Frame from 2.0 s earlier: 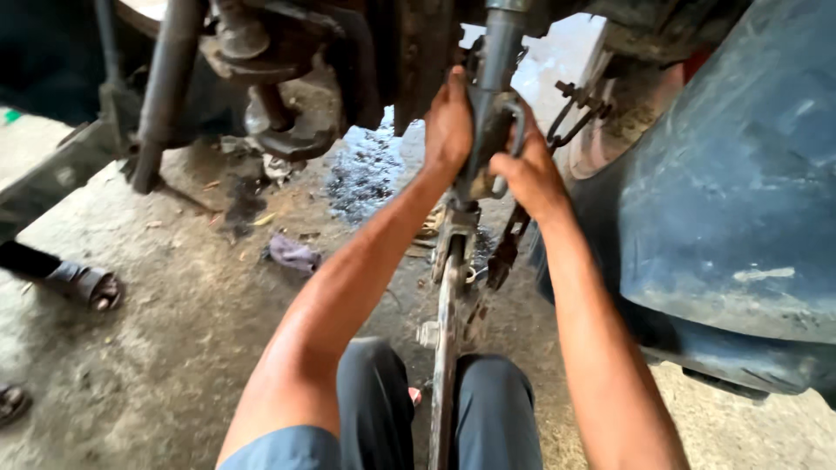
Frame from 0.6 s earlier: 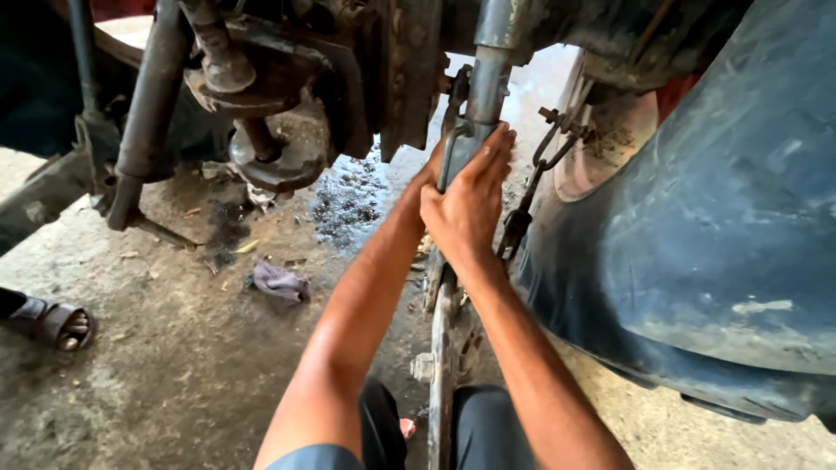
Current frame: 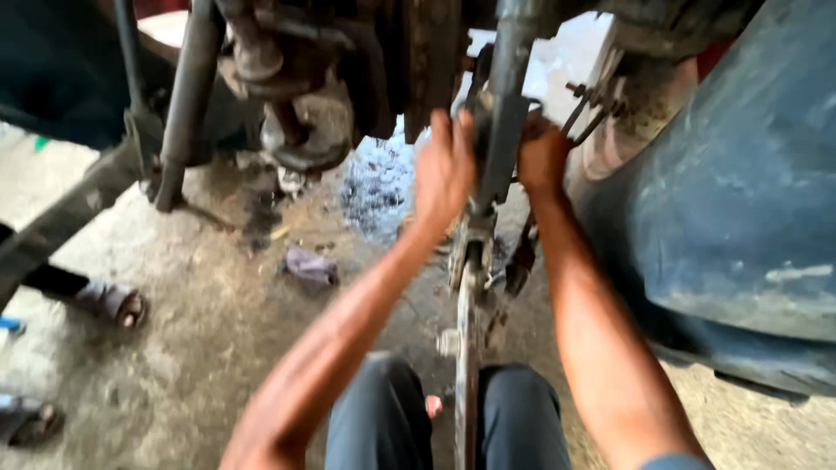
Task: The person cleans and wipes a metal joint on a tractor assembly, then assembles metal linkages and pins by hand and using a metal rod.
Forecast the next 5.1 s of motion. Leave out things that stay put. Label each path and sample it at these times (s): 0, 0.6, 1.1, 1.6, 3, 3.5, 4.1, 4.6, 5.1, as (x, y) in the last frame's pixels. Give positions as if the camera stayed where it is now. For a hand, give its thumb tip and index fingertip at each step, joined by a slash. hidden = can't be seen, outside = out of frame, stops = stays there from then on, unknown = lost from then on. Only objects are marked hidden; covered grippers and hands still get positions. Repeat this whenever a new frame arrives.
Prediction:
grey adjustable lift rod with loop handles: (502, 124) (522, 95) (499, 108) (501, 109) (502, 128) (503, 122) (503, 132) (508, 134) (512, 135)
left hand: (465, 111)/(454, 131) (466, 78)/(482, 91) (460, 87)/(463, 102) (470, 128)/(477, 112) (470, 100)/(485, 101) (467, 108)/(490, 109) (466, 114)/(496, 118) (508, 143)/(490, 110) (512, 150)/(500, 114)
right hand: (526, 125)/(522, 126) (475, 130)/(559, 70) (532, 139)/(517, 116) (527, 120)/(518, 123) (486, 184)/(508, 106) (488, 178)/(511, 109) (493, 183)/(516, 118) (493, 187)/(515, 126) (499, 189)/(530, 137)

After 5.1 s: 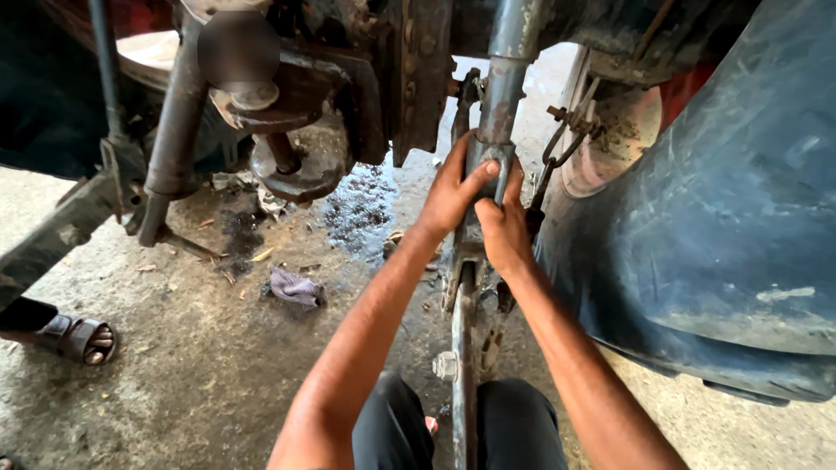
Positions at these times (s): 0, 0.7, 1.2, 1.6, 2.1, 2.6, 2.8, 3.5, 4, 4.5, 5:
grey adjustable lift rod with loop handles: (492, 150) (496, 140) (473, 158) (477, 160) (478, 164) (471, 158) (474, 160) (464, 162) (471, 157) (468, 167) (489, 161)
left hand: (493, 166)/(479, 130) (496, 155)/(470, 118) (452, 132)/(475, 140) (471, 145)/(488, 143) (453, 135)/(475, 141) (415, 151)/(428, 183) (440, 180)/(456, 207) (456, 146)/(473, 157) (430, 150)/(435, 165) (419, 140)/(427, 180) (462, 120)/(471, 154)
right hand: (482, 203)/(509, 152) (490, 198)/(507, 148) (478, 202)/(500, 151) (472, 205)/(489, 153) (487, 185)/(494, 151) (504, 164)/(494, 169) (493, 162)/(485, 169) (417, 207)/(485, 163) (499, 196)/(492, 188) (494, 176)/(488, 184) (524, 180)/(505, 204)

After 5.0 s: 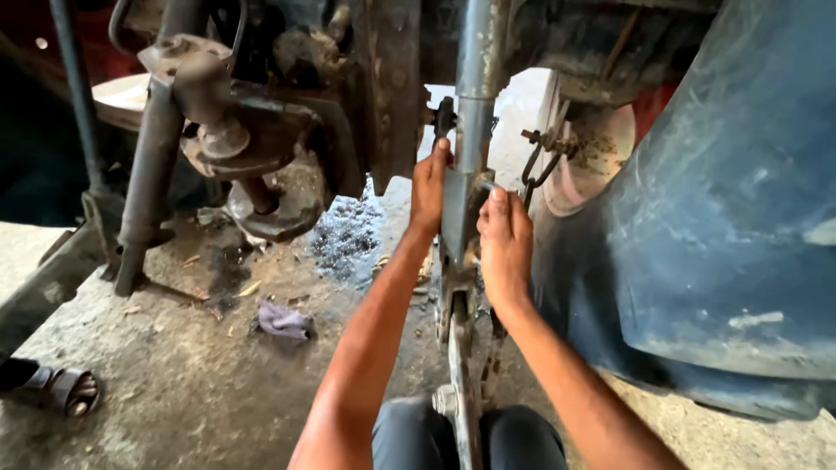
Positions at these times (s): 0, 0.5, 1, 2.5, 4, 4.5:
grey adjustable lift rod with loop handles: (466, 176) (461, 180) (462, 185) (467, 161) (450, 172) (449, 160)
left hand: (441, 140)/(452, 171) (490, 220)/(432, 178) (444, 215)/(439, 185) (432, 156)/(449, 148) (442, 173)/(444, 152) (441, 169)/(439, 148)
right hand: (498, 191)/(482, 215) (458, 196)/(428, 195) (495, 180)/(471, 188) (473, 171)/(458, 200) (469, 180)/(451, 178) (458, 184)/(450, 179)

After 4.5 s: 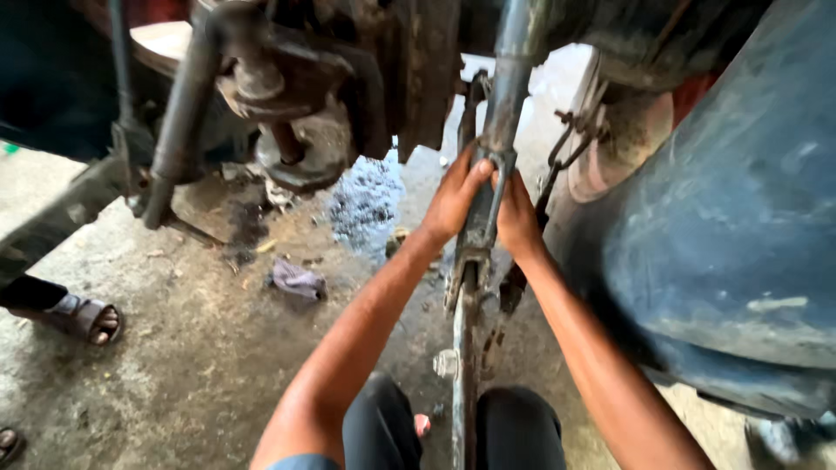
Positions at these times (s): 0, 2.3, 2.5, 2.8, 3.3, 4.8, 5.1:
grey adjustable lift rod with loop handles: (494, 154) hidden hidden (517, 164) (714, 233) stops
left hand: (487, 164)/(484, 141) outside outside unknown

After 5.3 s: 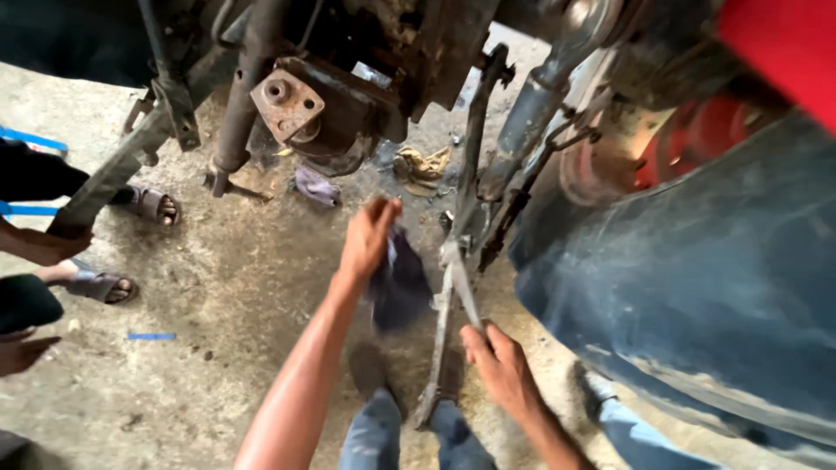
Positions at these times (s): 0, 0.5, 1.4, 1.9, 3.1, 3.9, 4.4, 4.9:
grey adjustable lift rod with loop handles: (504, 163) (501, 159) (446, 138) stops
straight silver metal rod: (470, 307) (454, 328) (420, 230) (435, 205) (356, 366) outside hidden hidden
dark blue rag: (398, 281) (446, 224) (309, 282) (298, 295) (300, 432) outside outside outside
left hand: (398, 204)/(398, 213) (468, 179)/(480, 170) (323, 254)/(335, 248) (315, 264)/(324, 259) (304, 394)/(313, 389) outside outside outside
right hand: (466, 331)/(466, 343) (457, 310)/(448, 323) (440, 216)/(428, 220) (425, 198)/(419, 201) (367, 376)/(367, 384) outside (344, 466)/(338, 456) outside

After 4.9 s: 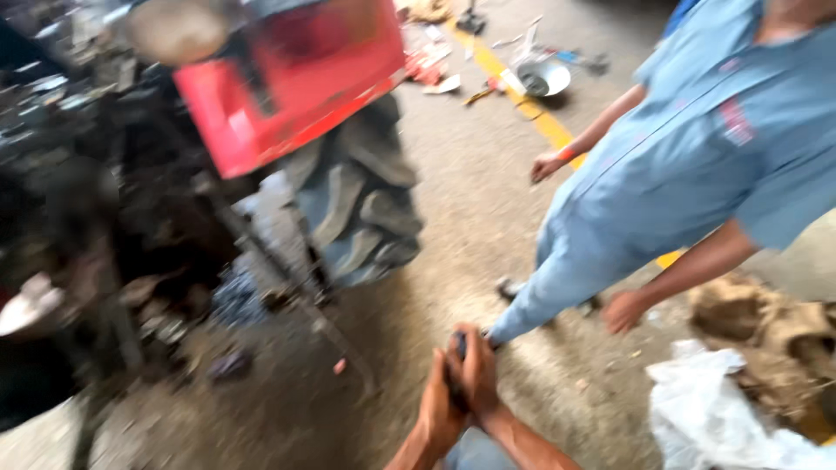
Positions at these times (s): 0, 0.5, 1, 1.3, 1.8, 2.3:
dark blue rag: (458, 366) (514, 259) (510, 129) (535, 91) outside (378, 24)
left hand: (434, 356)/(466, 356) (513, 234)/(518, 231) (507, 119)/(512, 115) (539, 77)/(541, 81) outside (369, 15)/(366, 25)
right hand: (450, 342)/(456, 330) (516, 228)/(520, 219) (561, 107)/(545, 109) (544, 61)/(544, 60) outside outside/(468, 7)

